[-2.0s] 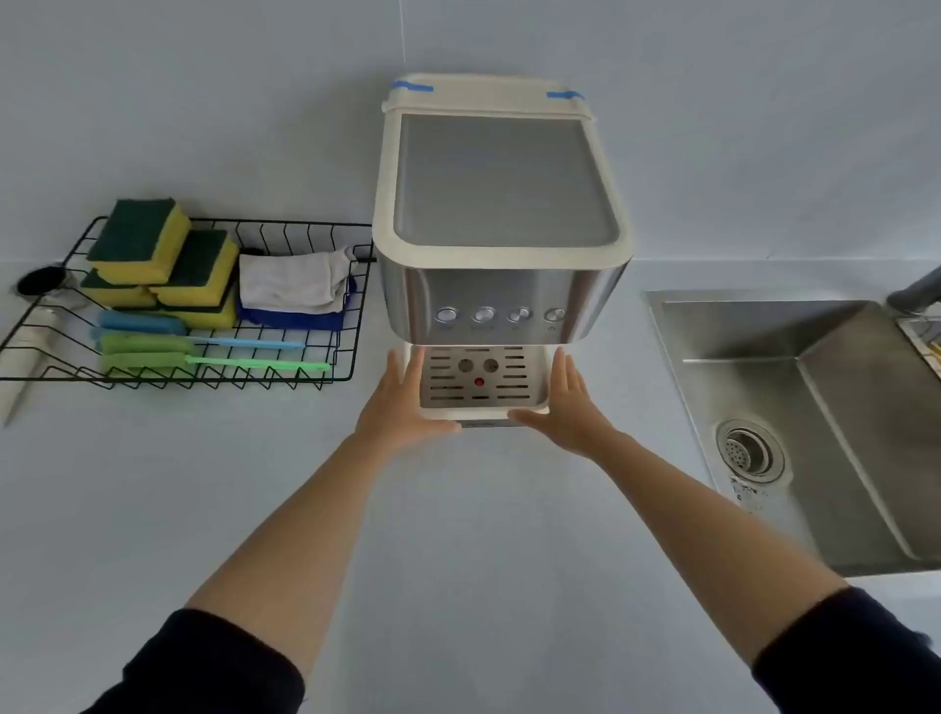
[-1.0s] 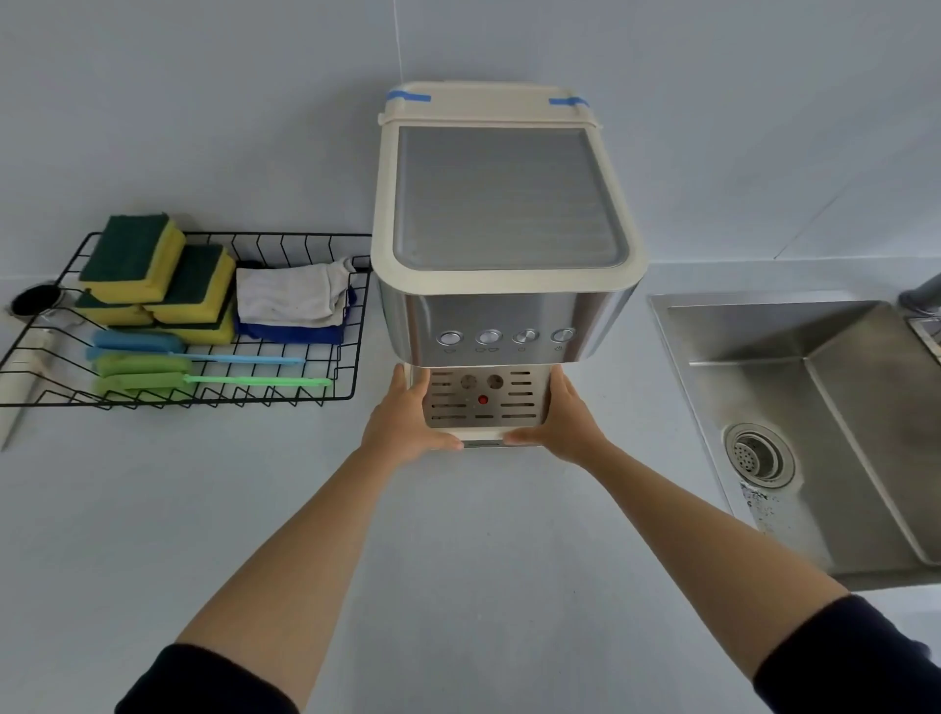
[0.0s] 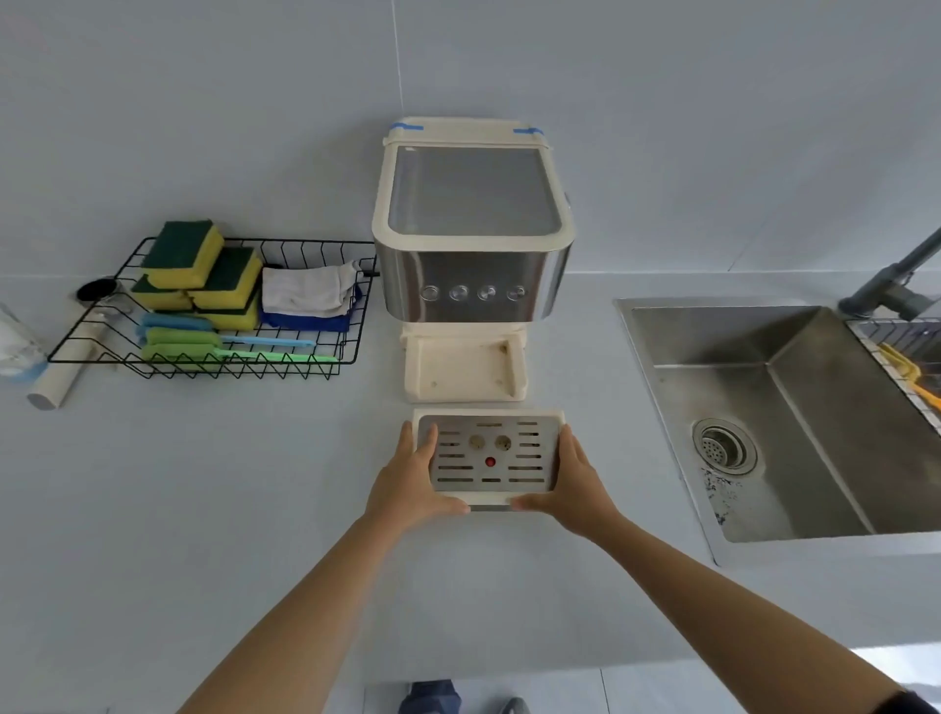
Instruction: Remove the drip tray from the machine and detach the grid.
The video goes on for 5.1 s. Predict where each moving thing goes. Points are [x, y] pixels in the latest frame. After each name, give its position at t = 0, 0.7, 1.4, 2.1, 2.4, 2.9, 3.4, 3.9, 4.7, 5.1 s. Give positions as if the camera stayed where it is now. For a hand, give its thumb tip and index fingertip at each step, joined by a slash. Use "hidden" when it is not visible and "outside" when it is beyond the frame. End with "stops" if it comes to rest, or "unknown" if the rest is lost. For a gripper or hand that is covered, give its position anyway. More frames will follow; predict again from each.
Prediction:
cream plastic drip tray: [488, 459] [509, 510] stops
slotted metal grid: [490, 453] [509, 506] [513, 506] [510, 502] [508, 498] [530, 469] [602, 422] [610, 407] [602, 413] [597, 413]
left hand: [472, 508]/[433, 417] [495, 563]/[442, 467] [505, 532]/[494, 460] [506, 541]/[499, 480] [504, 532]/[495, 483] [528, 498]/[522, 452] [596, 447]/[587, 409] [608, 429]/[592, 400] [595, 433]/[587, 395] [591, 417]/[585, 362]
right hand: [506, 500]/[538, 430] [532, 557]/[557, 471] [531, 531]/[530, 465] [524, 530]/[512, 482] [520, 526]/[512, 484] [549, 513]/[542, 457] [619, 460]/[611, 413] [631, 438]/[619, 400] [618, 438]/[603, 389] [614, 421]/[613, 359]

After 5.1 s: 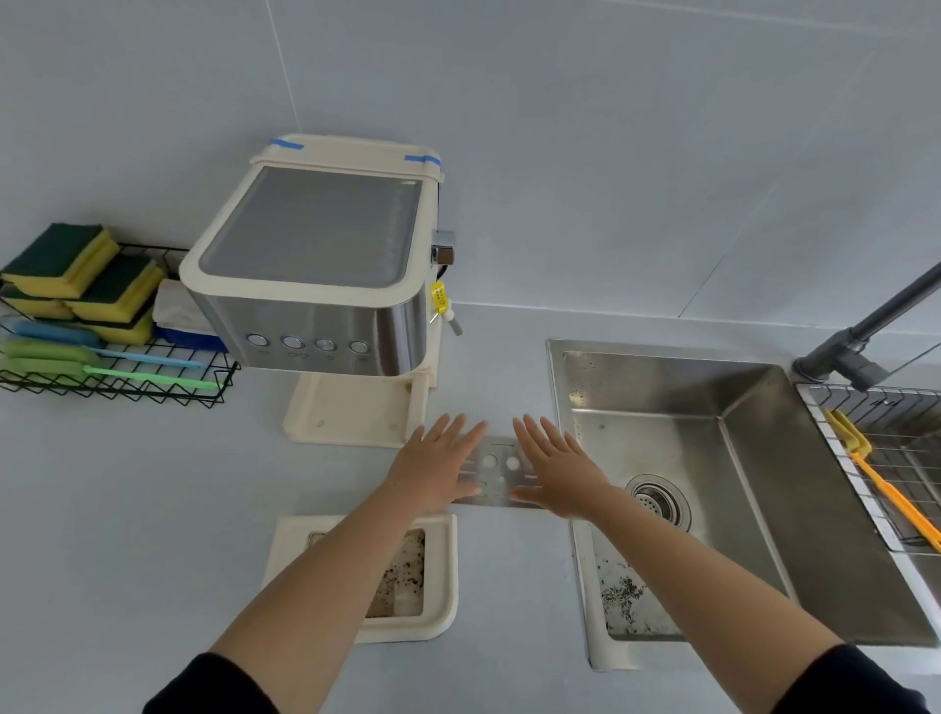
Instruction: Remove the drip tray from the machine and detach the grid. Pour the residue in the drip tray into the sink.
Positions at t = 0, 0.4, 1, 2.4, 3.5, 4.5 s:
cream plastic drip tray: [363, 577] [363, 577] [363, 577] [410, 547] [725, 461] [759, 466]
left hand: [481, 478]/[485, 414] [427, 484]/[427, 406] [328, 582]/[301, 473] [352, 621]/[358, 485] [714, 520]/[675, 415] [768, 508]/[697, 404]
right hand: [505, 485]/[517, 413] [449, 492]/[478, 407] [399, 583]/[452, 475] [425, 619]/[480, 504] [765, 516]/[768, 431] [800, 520]/[786, 457]

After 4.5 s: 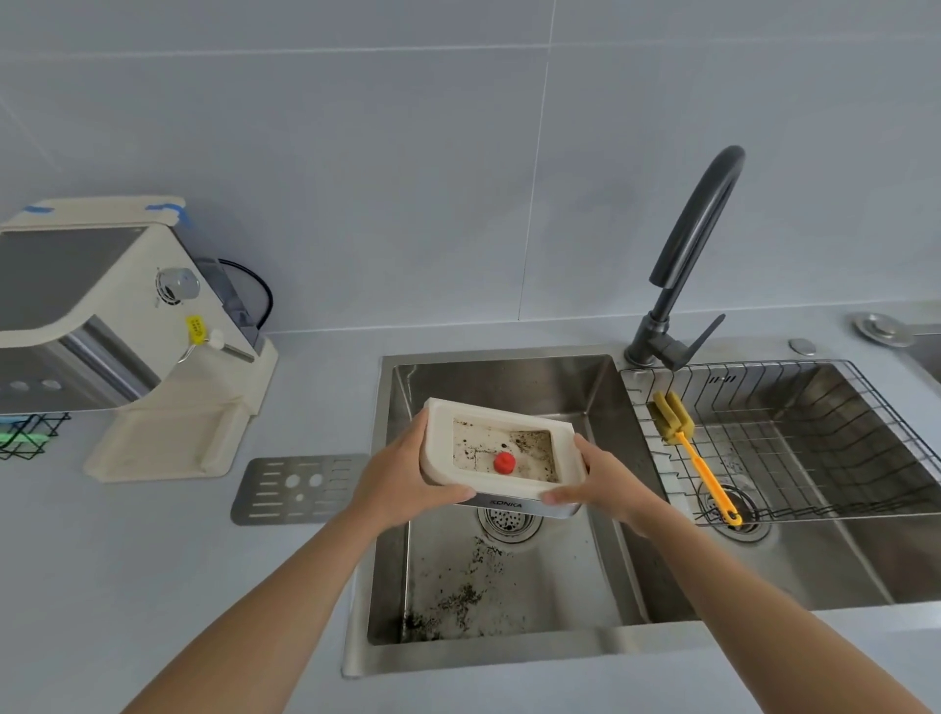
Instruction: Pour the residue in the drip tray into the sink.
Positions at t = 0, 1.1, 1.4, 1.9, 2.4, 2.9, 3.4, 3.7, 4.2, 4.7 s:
cream plastic drip tray: [503, 455] [519, 427] [518, 416] [518, 404] [511, 428] [515, 449] [513, 465] [515, 414] [497, 379] [502, 377]
left hand: [478, 494]/[444, 401] [497, 402]/[467, 395] [494, 385]/[457, 405] [490, 371]/[460, 399] [495, 392]/[457, 412] [497, 414]/[471, 442] [495, 424]/[455, 438] [485, 377]/[442, 399] [465, 362]/[445, 382] [467, 410]/[434, 333]
right hand: [537, 503]/[539, 443] [554, 427]/[576, 458] [556, 408]/[570, 444] [560, 379]/[573, 407] [555, 404]/[569, 444] [556, 422]/[575, 463] [557, 435]/[575, 472] [563, 387]/[574, 426] [559, 351]/[561, 382] [561, 383]/[558, 389]

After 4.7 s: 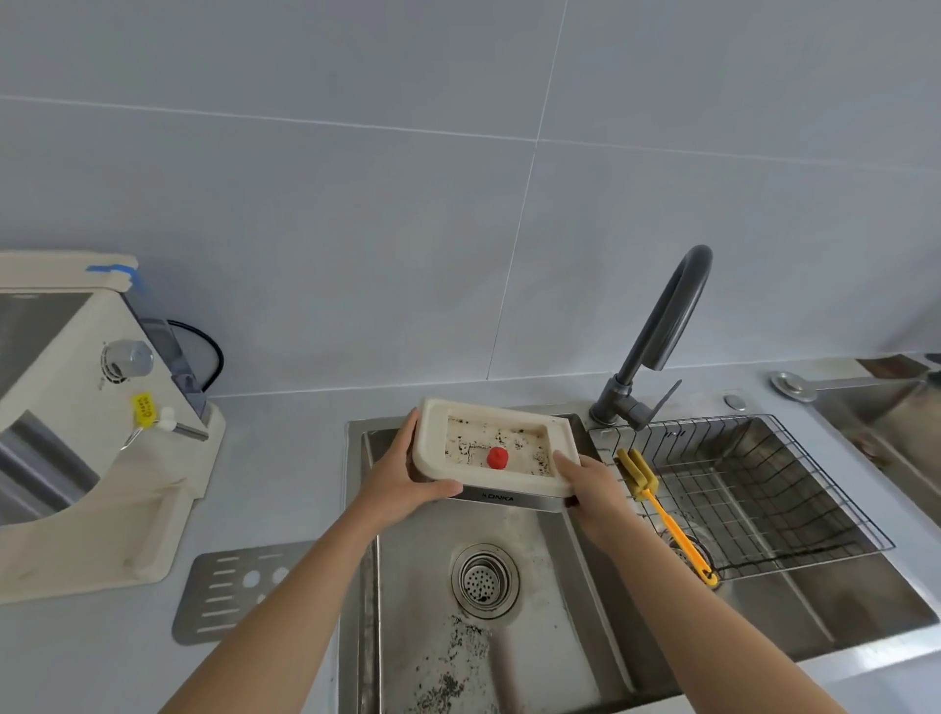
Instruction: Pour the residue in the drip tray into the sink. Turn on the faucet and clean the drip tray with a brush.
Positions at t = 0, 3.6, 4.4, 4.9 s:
cream plastic drip tray: [496, 452] [566, 461] [567, 472] [560, 478]
sponge brush with orange handle: [660, 512] [660, 512] [661, 507] [706, 483]
dark gray faucet lever: [665, 397] [683, 404] [695, 402] [695, 402]
left hand: [465, 491]/[422, 406] [517, 452]/[512, 453] [515, 462]/[514, 463] [506, 468]/[502, 469]
right hand: [552, 456]/[546, 460] [666, 400]/[657, 398] [678, 536]/[680, 537] [749, 529]/[736, 523]

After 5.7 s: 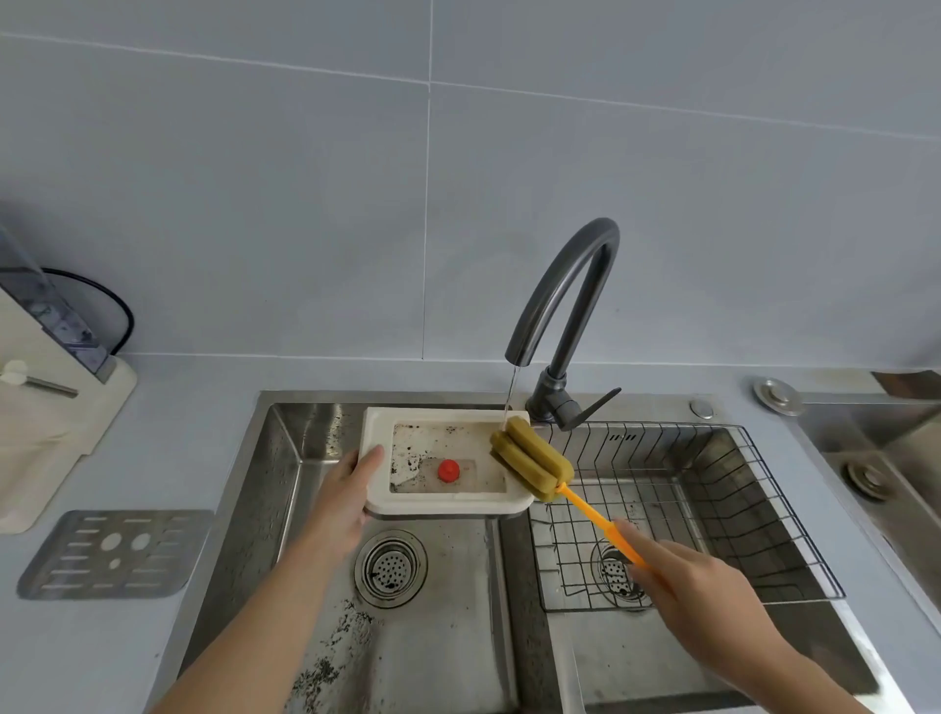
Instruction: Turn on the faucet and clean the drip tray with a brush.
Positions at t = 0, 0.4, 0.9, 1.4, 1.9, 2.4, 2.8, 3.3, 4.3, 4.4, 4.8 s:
cream plastic drip tray: [447, 461] [452, 455] [465, 454] [479, 455] [514, 462] [511, 457] [502, 454] [478, 446] [473, 467] [487, 471] [526, 478]
sponge brush with orange handle: [570, 495] [573, 504] [560, 466] [530, 468] [522, 471] [526, 460] [513, 482] [524, 473] [533, 454] [535, 452] [559, 447]
left hand: [385, 448]/[387, 440] [390, 443]/[391, 437] [403, 442]/[404, 435] [417, 441]/[419, 435] [452, 439]/[457, 433] [451, 438]/[453, 428] [439, 428]/[443, 421] [426, 416]/[422, 401] [414, 436]/[420, 435] [430, 438]/[436, 436] [469, 436]/[476, 433]
right hand: [638, 603]/[613, 533] [645, 593]/[617, 545] [606, 496]/[586, 461] [573, 507]/[557, 467] [571, 510]/[544, 463] [578, 493]/[557, 452] [573, 512]/[539, 479] [592, 472]/[548, 448] [625, 497]/[586, 461] [627, 500]/[587, 464] [618, 451]/[579, 422]

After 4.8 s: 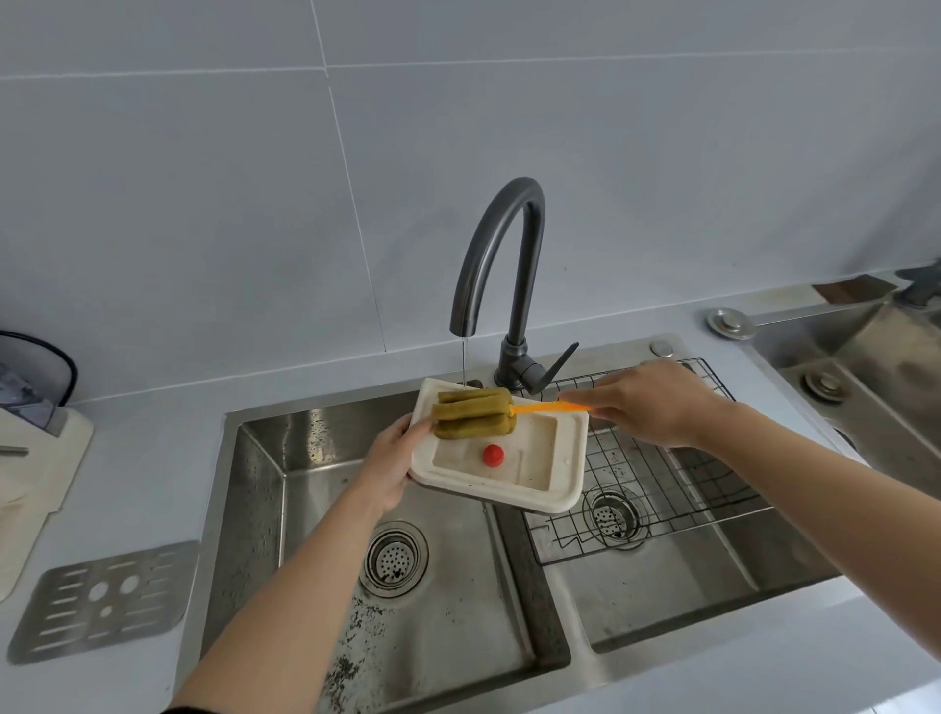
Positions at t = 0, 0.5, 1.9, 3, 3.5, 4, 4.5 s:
cream plastic drip tray: [498, 445] [456, 429] [439, 417] [524, 427] [514, 400] [488, 389] [488, 390]
sponge brush with orange handle: [522, 408] [530, 413] [534, 434] [535, 422] [523, 427] [541, 425] [509, 397]
left hand: [437, 416]/[444, 412] [394, 415]/[398, 406] [385, 409]/[375, 386] [465, 422]/[470, 414] [452, 387]/[456, 378] [431, 382]/[428, 368] [431, 380]/[426, 361]
right hand: [576, 401]/[536, 381] [590, 408]/[554, 389] [588, 423]/[571, 432] [594, 436]/[563, 405] [576, 441]/[546, 411] [668, 492]/[594, 444] [582, 407]/[529, 372]

